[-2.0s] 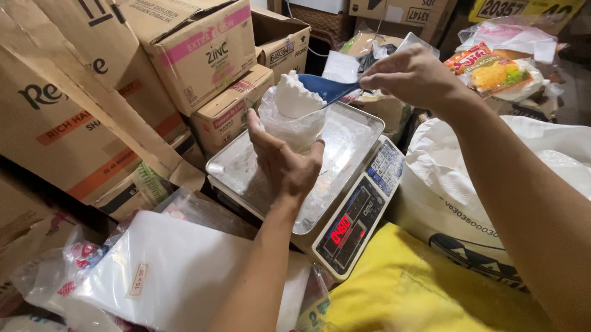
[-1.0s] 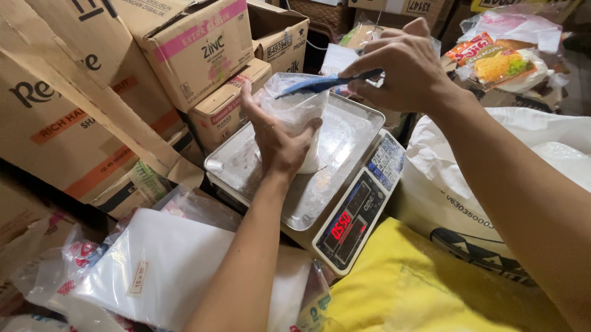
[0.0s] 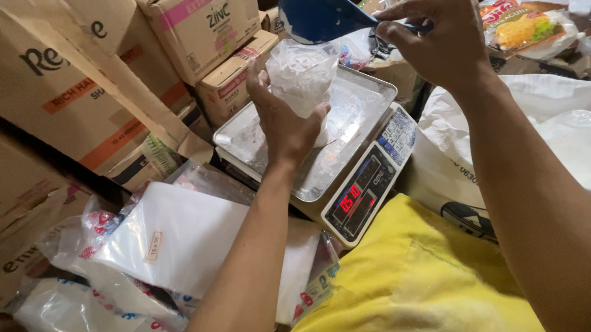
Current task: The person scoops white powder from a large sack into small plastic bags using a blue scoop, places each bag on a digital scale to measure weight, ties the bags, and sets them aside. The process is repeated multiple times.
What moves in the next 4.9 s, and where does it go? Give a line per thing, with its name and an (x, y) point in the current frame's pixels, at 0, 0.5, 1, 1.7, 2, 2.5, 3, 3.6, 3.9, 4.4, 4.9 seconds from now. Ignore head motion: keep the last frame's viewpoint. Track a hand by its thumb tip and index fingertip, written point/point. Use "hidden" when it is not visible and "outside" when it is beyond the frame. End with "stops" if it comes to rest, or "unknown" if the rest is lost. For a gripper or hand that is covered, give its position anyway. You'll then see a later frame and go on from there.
blue plastic scoop: (342, 18) (349, 19) (337, 52) (353, 43) (355, 37) (355, 47) (426, 73) (542, 126) (539, 133) (525, 127) (412, 40)
left hand: (323, 104)/(252, 62) (331, 98)/(253, 56) (335, 94)/(262, 63) (313, 102)/(259, 56) (310, 103)/(261, 57) (304, 98)/(250, 54) (399, 115)/(398, 66) (484, 132)/(484, 96) (486, 133)/(484, 97) (479, 122)/(479, 86) (360, 85)/(343, 53)
right hand: (383, 32)/(383, 19) (390, 26)/(392, 12) (362, 52)/(368, 38) (383, 38)/(391, 28) (388, 33)/(399, 25) (393, 38)/(400, 34) (476, 72)/(474, 79) (585, 135)/outside (577, 145)/(580, 140) (576, 139)/(580, 143) (480, 40)/(470, 48)

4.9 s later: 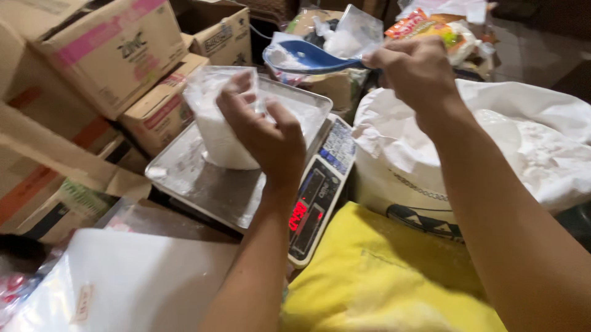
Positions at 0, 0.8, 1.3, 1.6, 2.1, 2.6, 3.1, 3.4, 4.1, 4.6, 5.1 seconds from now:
blue plastic scoop: (319, 60) (221, 76) (317, 86) (401, 100) (449, 125) (421, 135) (454, 126) (455, 125) (318, 49) (212, 88) (279, 66)
left hand: (272, 109)/(250, 80) (206, 125)/(177, 100) (301, 120)/(287, 91) (384, 127)/(378, 100) (407, 129)/(407, 107) (396, 131)/(395, 108) (387, 133)/(387, 111) (389, 131)/(387, 109) (274, 102)/(265, 78) (196, 123)/(177, 100) (222, 122)/(205, 99)
right hand: (375, 57)/(370, 63) (276, 83)/(276, 77) (363, 95)/(358, 104) (438, 117)/(432, 128) (469, 135)/(469, 133) (439, 142)/(442, 140) (476, 136)/(481, 135) (481, 136)/(489, 137) (380, 45)/(379, 46) (273, 81)/(270, 73) (340, 71)/(340, 80)

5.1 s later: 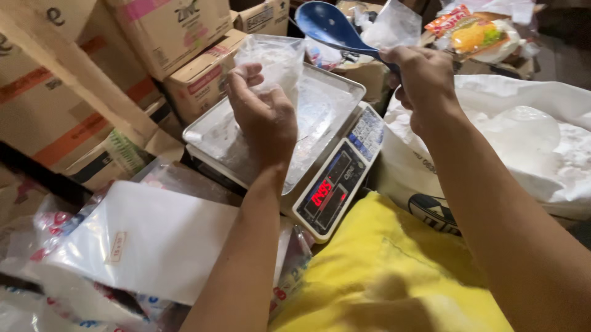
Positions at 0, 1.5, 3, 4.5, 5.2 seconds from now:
blue plastic scoop: (342, 35) (475, 112) stops
small clear plastic bag of white powder: (277, 76) (277, 76) (266, 98) (276, 100) (321, 114)
left hand: (271, 92)/(258, 69) (324, 51)/(317, 31) (248, 36)/(243, 46) (297, 71)/(246, 25) (333, 48)/(350, 53)
right hand: (388, 53)/(386, 63) (335, 59)/(327, 51) (298, 73)/(293, 83) (238, 18)/(270, 41) (335, 23)/(321, 48)

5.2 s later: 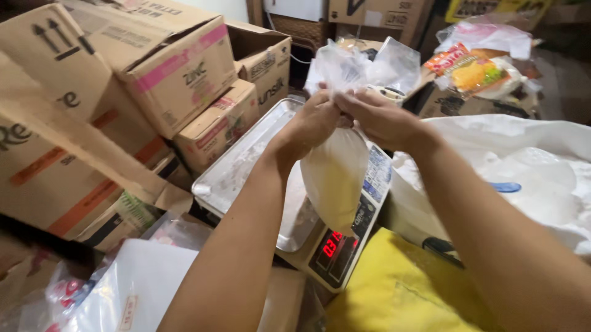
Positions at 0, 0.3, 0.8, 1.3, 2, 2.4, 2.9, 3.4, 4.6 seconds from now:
small clear plastic bag of white powder: (334, 166) (330, 162) (312, 107) (305, 144) (301, 164) (305, 156) (305, 151) (304, 153) (304, 167)
left hand: (343, 100)/(360, 105) (358, 90)/(351, 113) (324, 94)/(318, 103) (329, 110)/(318, 99) (307, 117)/(315, 124) (314, 88)/(322, 93) (314, 84)/(311, 72) (297, 77)/(292, 24) (318, 111)/(319, 117)
right hand: (345, 81)/(331, 103) (362, 60)/(346, 74) (329, 73)/(313, 99) (340, 58)/(327, 73) (335, 112)/(329, 109) (330, 65)/(326, 53) (325, 63)/(323, 72) (307, 77)/(313, 89) (330, 108)/(327, 101)

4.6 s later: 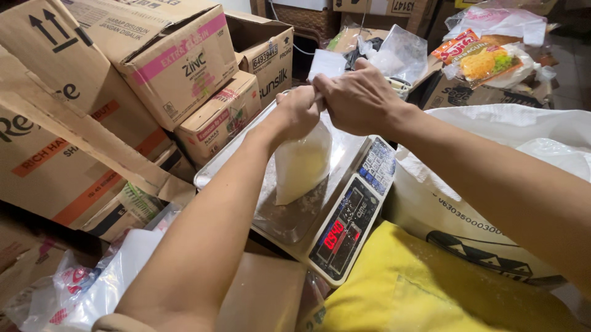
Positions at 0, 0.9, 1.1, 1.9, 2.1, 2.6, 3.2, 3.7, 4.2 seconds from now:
small clear plastic bag of white powder: (302, 159) (382, 139) (465, 113) (327, 149) (327, 160) (327, 170) (315, 172) (310, 164) (315, 165)
left hand: (316, 101)/(317, 106) (404, 57)/(409, 61) (380, 44)/(388, 48) (330, 88)/(332, 80) (336, 108)/(336, 96) (317, 114)/(318, 105) (302, 115)/(306, 107) (294, 109)/(273, 94) (308, 120)/(309, 112)
right hand: (328, 97)/(324, 90) (374, 105)/(373, 93) (389, 94)/(384, 82) (343, 81)/(331, 93) (343, 90)/(332, 98) (327, 119)/(318, 112) (316, 118)/(318, 115) (308, 122)/(303, 119) (318, 120)/(314, 113)

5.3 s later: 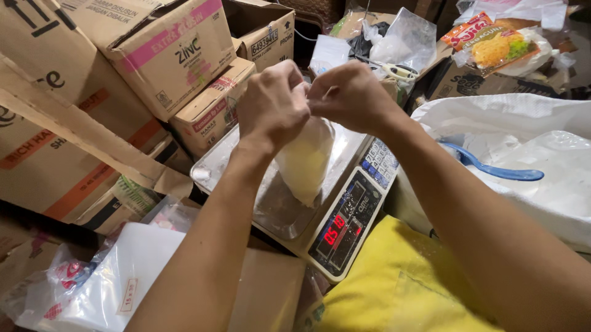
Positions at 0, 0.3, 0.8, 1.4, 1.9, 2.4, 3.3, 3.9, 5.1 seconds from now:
small clear plastic bag of white powder: (306, 155) (306, 162) (306, 160) (310, 154) (338, 145) (568, 251) outside outside hidden
left hand: (298, 86)/(298, 93) (314, 90)/(312, 96) (299, 104)/(309, 92) (306, 107)/(315, 108) (341, 58)/(351, 80) outside outside outside (398, 220)/(399, 207)
right hand: (307, 103)/(313, 107) (309, 107)/(312, 119) (308, 86)/(313, 112) (324, 73)/(318, 105) (382, 92)/(367, 90) outside outside outside (456, 209)/(455, 203)

